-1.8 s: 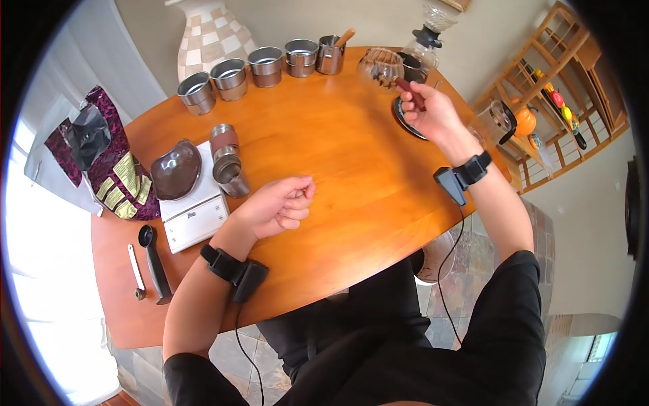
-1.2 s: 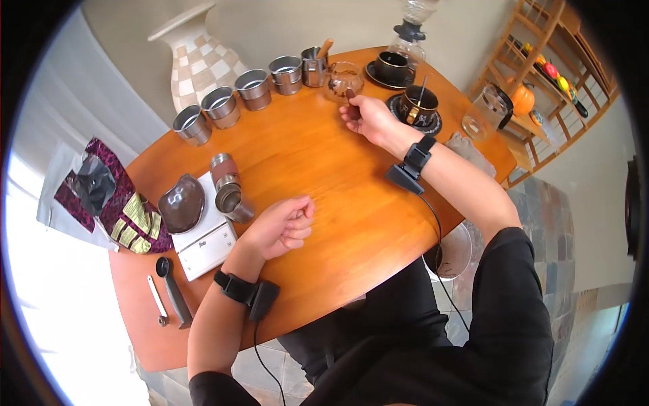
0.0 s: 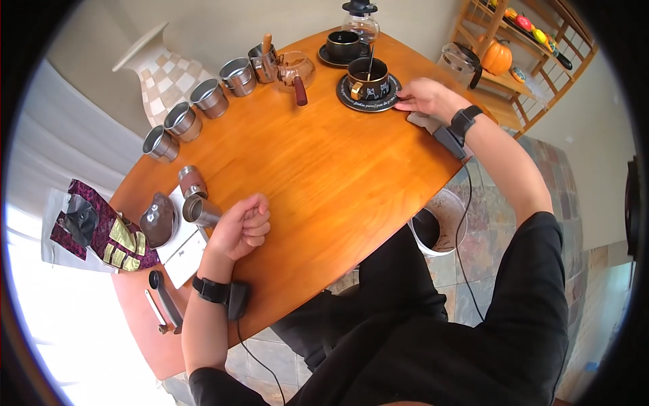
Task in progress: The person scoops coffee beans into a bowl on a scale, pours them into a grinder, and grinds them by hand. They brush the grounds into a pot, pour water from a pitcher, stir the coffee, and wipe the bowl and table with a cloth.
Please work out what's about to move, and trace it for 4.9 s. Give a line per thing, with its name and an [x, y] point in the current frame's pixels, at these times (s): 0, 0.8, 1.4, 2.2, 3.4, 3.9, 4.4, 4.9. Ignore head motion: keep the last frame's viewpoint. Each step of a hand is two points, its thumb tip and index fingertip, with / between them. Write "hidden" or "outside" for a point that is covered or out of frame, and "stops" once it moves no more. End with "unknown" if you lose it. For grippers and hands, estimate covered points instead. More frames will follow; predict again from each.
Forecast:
black patterned cup with gold handle: [367, 78] [359, 108] stops
black saucer with white lettering: [369, 93] [359, 123] stops
gold spoon with black handle: [370, 64] [370, 64] [370, 64] [362, 83] [367, 79] [373, 89] [379, 74] [374, 78]
left hand: [255, 196]/[257, 211] [256, 194]/[258, 211] [320, 129]/[323, 139] [319, 124]/[327, 121] stops
right hand: [397, 91]/[394, 91] [394, 130]/[394, 133] [384, 72]/[385, 77] [366, 77]/[364, 77] [367, 66]/[369, 74] [383, 66]/[377, 72] [395, 63]/[390, 64] [385, 77]/[384, 75]

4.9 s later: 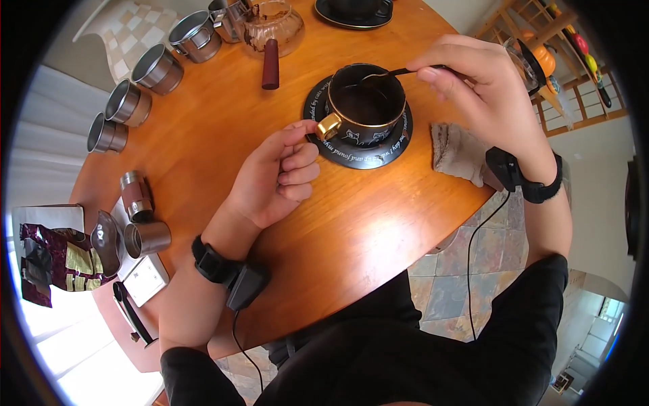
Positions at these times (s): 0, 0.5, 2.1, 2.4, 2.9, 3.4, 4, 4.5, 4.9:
black patterned cup with gold handle: [366, 104] [366, 104] [366, 104] [366, 104] [366, 104] [366, 99] [368, 46] stops
black saucer with white lettering: [358, 123] [358, 123] [358, 123] [358, 123] [358, 123] [358, 117] [361, 65] stops
gold spoon with black handle: [404, 71] [406, 95] [374, 66] [385, 83] [377, 28] stops
gray-brown cloth: [460, 153] [460, 153] [460, 153] [460, 153] [460, 153] [460, 153] [460, 153] [460, 153] [442, 182]
right hand: [425, 76]/[422, 69] [422, 85]/[421, 74] [385, 54]/[383, 60] [411, 73]/[410, 74] [436, 159]/[428, 172] [382, 164]/[350, 162] [409, 90]/[380, 91] [473, 139]/[457, 117] [442, 200]/[434, 165]

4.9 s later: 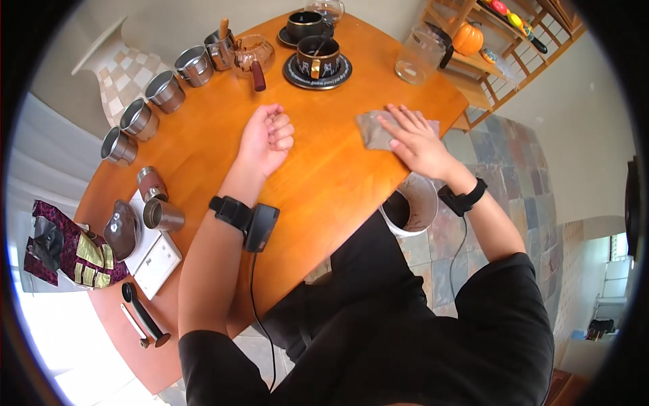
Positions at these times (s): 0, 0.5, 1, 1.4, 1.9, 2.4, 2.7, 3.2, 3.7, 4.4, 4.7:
black patterned cup with gold handle: [317, 57] [317, 57] [317, 57] [317, 57] [317, 57] [317, 57] [317, 57] [317, 57] [324, 57] [350, 51] [350, 49]
black saucer with white lettering: [317, 71] [317, 71] [317, 71] [317, 71] [317, 71] [317, 71] [317, 71] [317, 71] [324, 70] [347, 62] [346, 61]
gray-brown cloth: [390, 130] [377, 148] [379, 134] [372, 63] [363, 40] [375, 72] [352, 115] [329, 139] stops
right hand: [395, 142]/[381, 119] [380, 166]/[368, 139] [376, 174]/[361, 154] [354, 68]/[364, 56] [350, 37]/[358, 40] [357, 85]/[359, 84] [340, 154]/[337, 127] [342, 84]/[336, 92] [346, 81]/[339, 80] [373, 72]/[367, 72] [381, 72]/[375, 76]

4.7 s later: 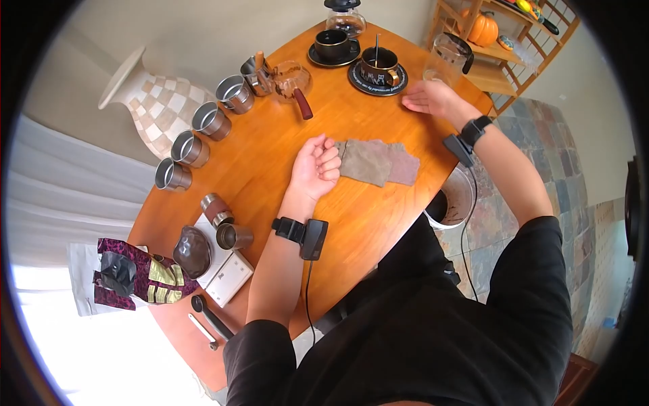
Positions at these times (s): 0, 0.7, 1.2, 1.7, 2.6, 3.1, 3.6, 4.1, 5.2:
glass pot with dark red handle: [290, 81] [290, 81] [290, 81] [290, 81] [316, 161] [400, 230] [388, 231] [366, 208] [321, 96]
gray-brown cloth: [377, 162] [447, 123] [474, 98] [409, 195] [379, 182] [362, 205] [368, 214] [397, 187] [420, 163]
left hand: [323, 136]/[325, 148] [315, 134]/[319, 145] [308, 132]/[326, 135] [297, 123]/[323, 117] [309, 200]/[321, 212] [361, 281]/[362, 279] [353, 282]/[345, 265] [341, 264]/[333, 262] [309, 115]/[320, 126]
right hand: [411, 88]/[406, 91] [453, 149]/[440, 127] [473, 117]/[469, 99] [427, 223]/[402, 213] [397, 188]/[385, 178] [403, 182]/[378, 187] [410, 194]/[384, 199] [415, 195]/[392, 171] [446, 158]/[446, 147]

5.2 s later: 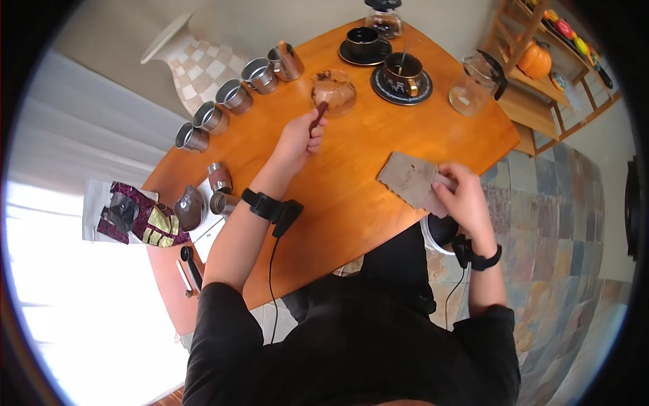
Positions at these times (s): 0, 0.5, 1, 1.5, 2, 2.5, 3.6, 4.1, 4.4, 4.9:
glass pot with dark red handle: [333, 93] [329, 78] [326, 74] [325, 65] stops
gray-brown cloth: [414, 182] [400, 164] [396, 159] [359, 205] [398, 175] [300, 204] [287, 195] [325, 207] [329, 206] [332, 203]
left hand: [312, 111]/[321, 123] [316, 96]/[327, 105] [314, 94]/[325, 101] [302, 121]/[317, 123] [259, 271]/[271, 263] [229, 305]/[228, 298] [236, 317]/[227, 314] [211, 173]/[208, 175] [232, 160]/[219, 162] [234, 164]/[220, 167]
right hand: [442, 184]/[445, 173] [422, 157]/[410, 148] [395, 187]/[388, 164] [362, 246]/[356, 218] [393, 204]/[393, 174] [316, 227]/[302, 209] [296, 221]/[286, 201] [330, 241]/[320, 220] stops

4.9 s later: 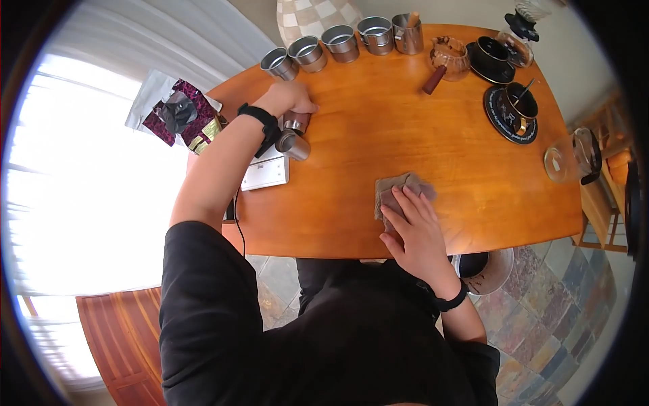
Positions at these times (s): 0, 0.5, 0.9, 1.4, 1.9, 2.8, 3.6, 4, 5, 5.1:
gray-brown cloth: [404, 198] [400, 200] [401, 200] [401, 198] [399, 196] [339, 208] [297, 111] [297, 161] [397, 183] [444, 158]
steel grinder body with brown grip: [296, 119] [297, 94] [273, 133] [279, 134] [285, 136] [277, 227] [285, 236] [283, 237] [276, 229] [280, 222]
steel grinder catch cup: [293, 145] [293, 145] [293, 145] [293, 145] [300, 149] hidden hidden hidden [302, 227] [306, 221]
left hand: [317, 109]/[300, 105] [309, 82]/[293, 68] [275, 126]/[268, 110] [284, 130]/[280, 115] [294, 133]/[289, 126] [298, 238]/[278, 207] [290, 241]/[280, 211] [289, 241]/[278, 212] [296, 241]/[282, 215] [299, 236]/[289, 210]
right hand: [388, 234]/[388, 208] [387, 233]/[387, 207] [388, 234]/[387, 208] [389, 232]/[388, 207] [387, 229]/[387, 205] [349, 236]/[332, 221] [304, 116]/[293, 108] [310, 169]/[295, 163] [410, 203]/[391, 186] [456, 174]/[446, 155]

